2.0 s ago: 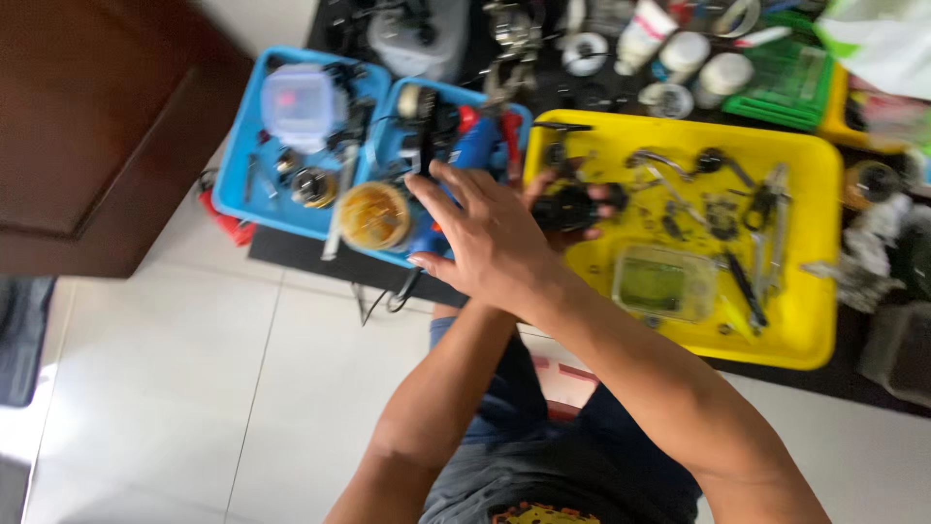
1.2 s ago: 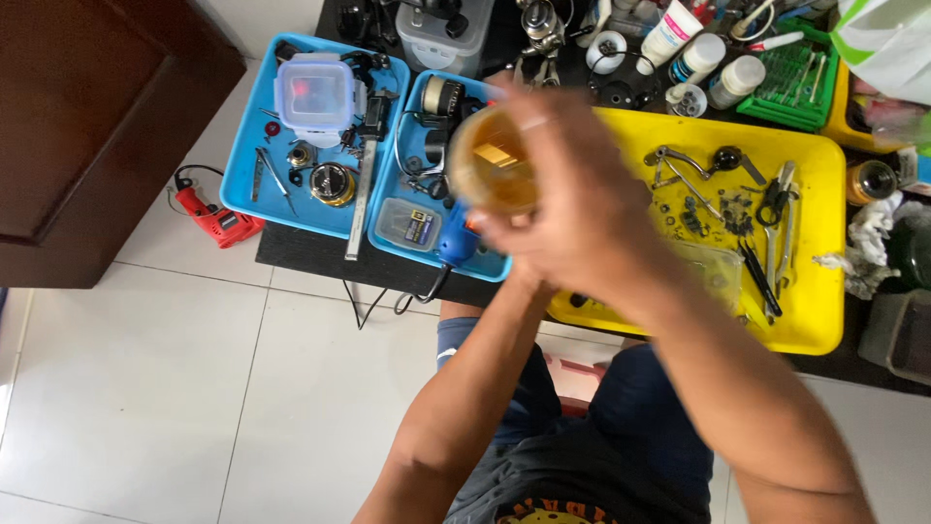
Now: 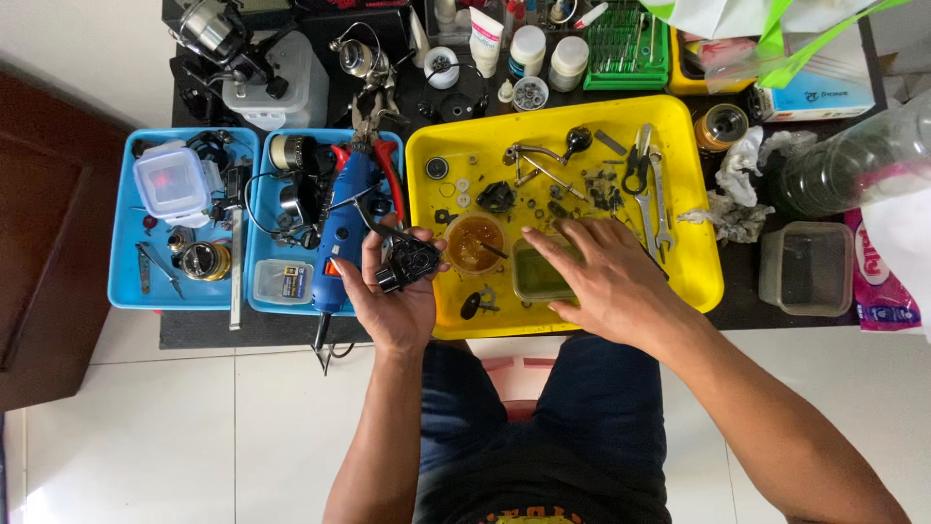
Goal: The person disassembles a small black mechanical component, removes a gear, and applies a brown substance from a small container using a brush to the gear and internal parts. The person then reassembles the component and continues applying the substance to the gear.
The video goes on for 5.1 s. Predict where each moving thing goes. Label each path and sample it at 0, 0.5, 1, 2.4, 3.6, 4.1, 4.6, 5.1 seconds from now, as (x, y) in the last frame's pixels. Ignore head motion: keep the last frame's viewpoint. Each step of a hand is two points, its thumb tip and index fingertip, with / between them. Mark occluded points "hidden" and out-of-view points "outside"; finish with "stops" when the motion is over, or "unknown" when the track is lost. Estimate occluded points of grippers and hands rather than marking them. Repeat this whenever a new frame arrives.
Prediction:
clear rectangular tub of greenish liquid: (550, 269) (613, 145) (640, 31) (627, 56) stops
small thin brush: (492, 249) (492, 249) (492, 249) (492, 249) (514, 245) (474, 257) stops
left hand: (332, 269)/(388, 219) (336, 267)/(383, 237) (339, 267)/(387, 232) (330, 270)/(389, 219) (335, 260)/(391, 213) (352, 258)/(408, 216) stops
right hand: (554, 308)/(525, 216) (614, 205)/(599, 97) (639, 67)/outside (567, 277)/(568, 260) (532, 244)/(531, 256) (490, 252)/(490, 264) (492, 250)/(496, 263) (457, 261)/(467, 256)

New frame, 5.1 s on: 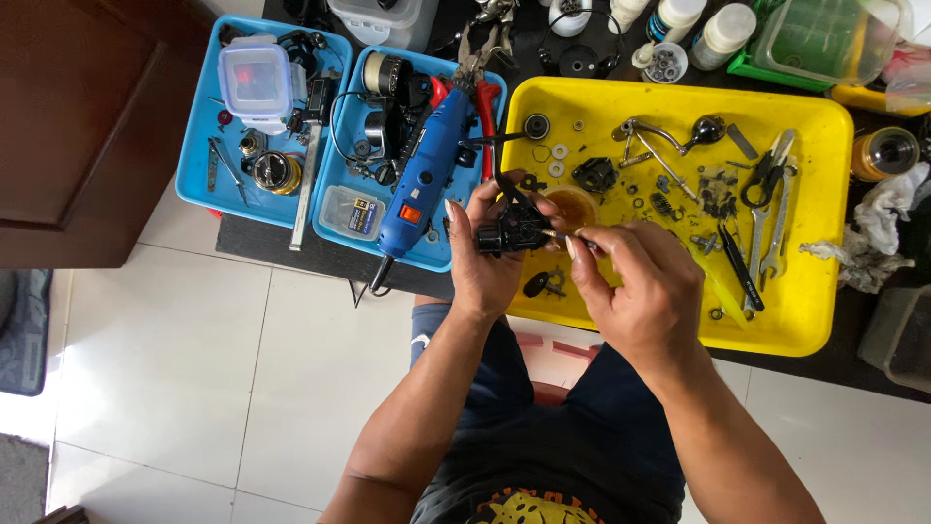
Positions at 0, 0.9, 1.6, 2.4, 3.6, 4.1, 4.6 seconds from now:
small thin brush: (585, 242) (560, 255) (617, 221) hidden (585, 238) stops
small grey gear: (637, 304) (637, 304) (637, 304) (637, 304) (637, 304) (636, 300) (601, 246)
right hand: (572, 241)/(583, 237) (561, 260)/(569, 251) (622, 227)/(621, 221) (555, 273)/(572, 249) (662, 318)/(640, 294) (645, 311)/(645, 299) (599, 241)/(619, 235)

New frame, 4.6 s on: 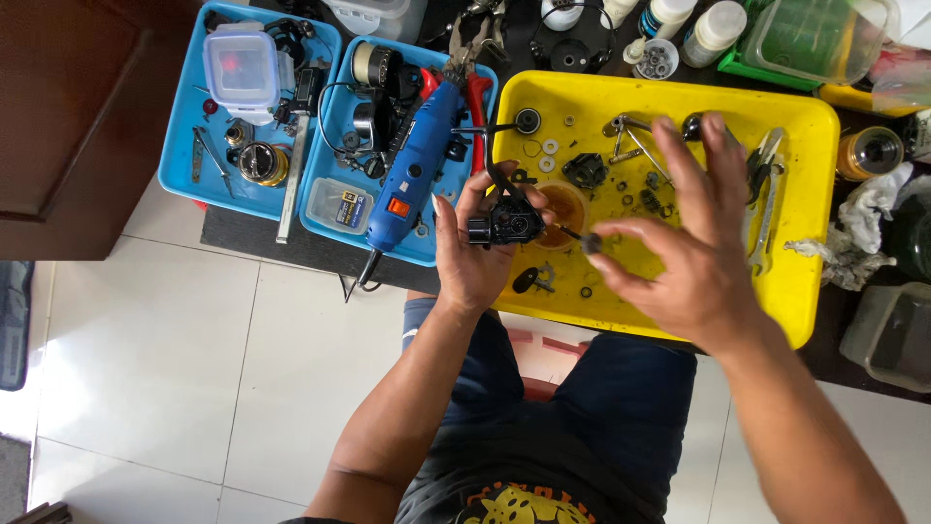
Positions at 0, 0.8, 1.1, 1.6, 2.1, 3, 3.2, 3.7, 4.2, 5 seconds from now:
black fishing reel body: (508, 221) (506, 222) (508, 224) (508, 222) (514, 226) (514, 220) (513, 222) (516, 222) (518, 222) (528, 221)
small grey gear: (591, 243) (521, 227) (525, 229) (524, 231) (526, 233) (526, 233) (527, 233) (526, 233) (530, 234) hidden
left hand: (440, 198)/(497, 178) (447, 209)/(502, 179) (447, 208)/(513, 177) (447, 207)/(509, 180) (468, 216)/(507, 186) (523, 237)/(504, 180) (524, 236)/(505, 181) (522, 242)/(503, 173) (530, 242)/(502, 174) (500, 219)/(510, 170)
right hand: (588, 239)/(608, 232) (521, 236)/(553, 219) (535, 241)/(557, 215) (533, 230)/(565, 203) (548, 223)/(587, 188) (546, 239)/(565, 195) (546, 242)/(565, 197) (549, 242)/(564, 181) (547, 242)/(565, 177) (529, 234)/(570, 152)

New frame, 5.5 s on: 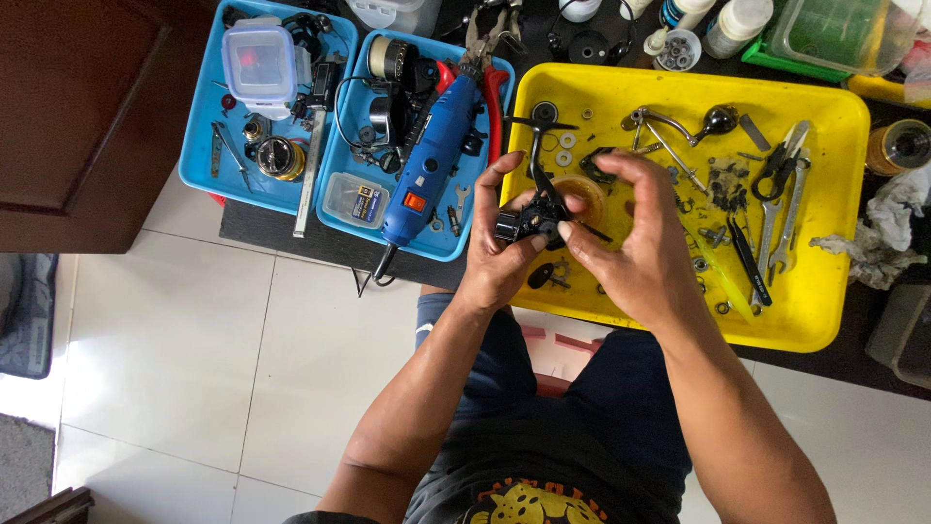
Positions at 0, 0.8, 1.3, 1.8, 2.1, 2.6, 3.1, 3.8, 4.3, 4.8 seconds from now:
black fishing reel body: (537, 217) (547, 218) (553, 215) (583, 190) (684, 176) (733, 188) (703, 184) (711, 185) (704, 203) (695, 201)
small grey gear: hidden (566, 222) (572, 218) (602, 196) (709, 189) (764, 201) (730, 193) (734, 189) (701, 190) (674, 192)
left hand: (549, 241)/(516, 156) (558, 228)/(547, 202) (559, 223)/(551, 206) (583, 206)/(568, 178) (675, 196)/(665, 158) (726, 217)/(713, 183) (713, 215)/(670, 203) (689, 260)/(680, 190) (702, 271)/(694, 200) (695, 267)/(686, 200)
right hand: (563, 226)/(602, 155) (580, 228)/(590, 208) (584, 227)/(591, 206) (619, 218)/(627, 187) (748, 220)/(773, 169) (819, 232)/(837, 176) (785, 212)/(800, 164) (775, 208)/(846, 190) (761, 193)/(771, 185) (747, 191)/(750, 194)

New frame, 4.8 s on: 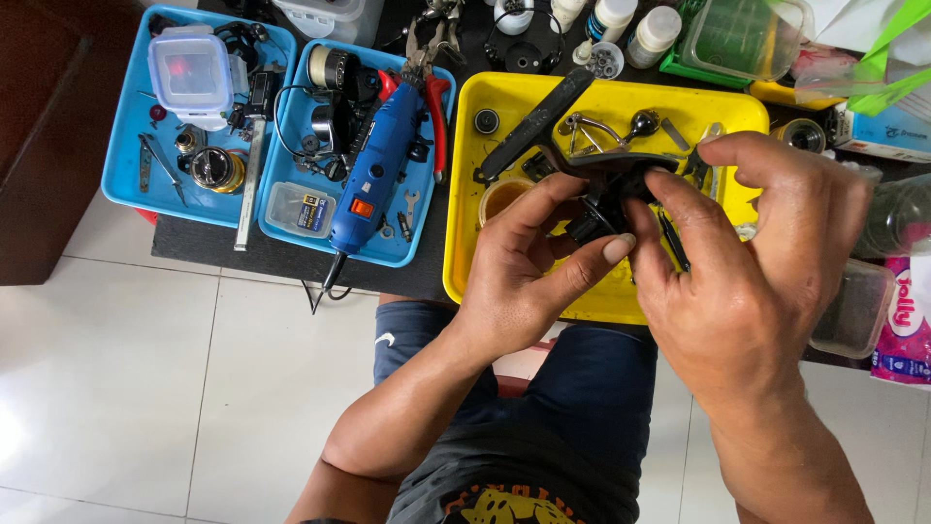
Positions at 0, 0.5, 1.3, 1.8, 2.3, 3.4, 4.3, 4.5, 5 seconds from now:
black fishing reel body: (614, 189) (568, 182) (465, 234) (447, 187) (460, 195) (468, 204) (485, 211) stops
small grey gear: (600, 184) (581, 187) (471, 242) (456, 201) (465, 205) (469, 216) (485, 224) stops
left hand: (620, 250)/(608, 189) (547, 210)/(536, 161) (442, 240)/(450, 201) (387, 169)/(457, 161) (417, 176)/(464, 170) (412, 172)/(479, 166) (441, 188)/(487, 179) (447, 187)/(492, 181) (454, 176)/(505, 177)
right hand: (656, 177)/(657, 179) (651, 179)/(681, 174) (615, 225)/(617, 216) (663, 215)/(664, 214) (684, 217)/(685, 214) (556, 268)/(568, 272) (494, 202)/(501, 209) (494, 197)/(493, 208) (504, 200)/(506, 204)

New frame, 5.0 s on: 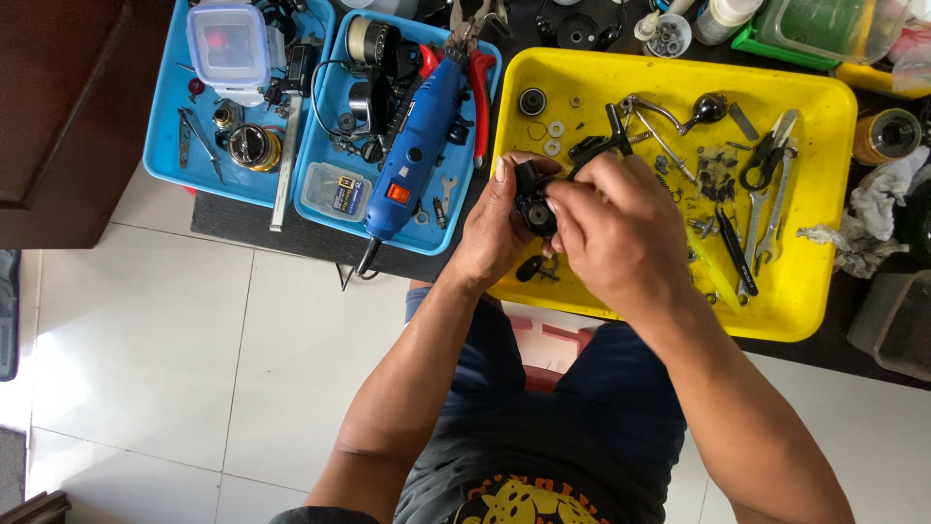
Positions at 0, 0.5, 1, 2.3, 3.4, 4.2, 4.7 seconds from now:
black fishing reel body: (535, 201) (506, 185) (505, 186) (526, 190) (520, 189) stops
small grey gear: (538, 214) (509, 198) (509, 198) (529, 204) (524, 202) stops
left hand: (503, 164)/(558, 167) (461, 151)/(517, 149) (451, 157)/(517, 145) (485, 160)/(540, 150) (476, 159)/(531, 143) (467, 158)/(523, 140) (475, 156)/(531, 148)
right hand: (559, 194)/(560, 199) (670, 216)/(673, 213) (667, 225)/(673, 218) (822, 255)/(829, 229) (722, 233)/(733, 223) (651, 197)/(658, 174) (632, 161)/(637, 139)

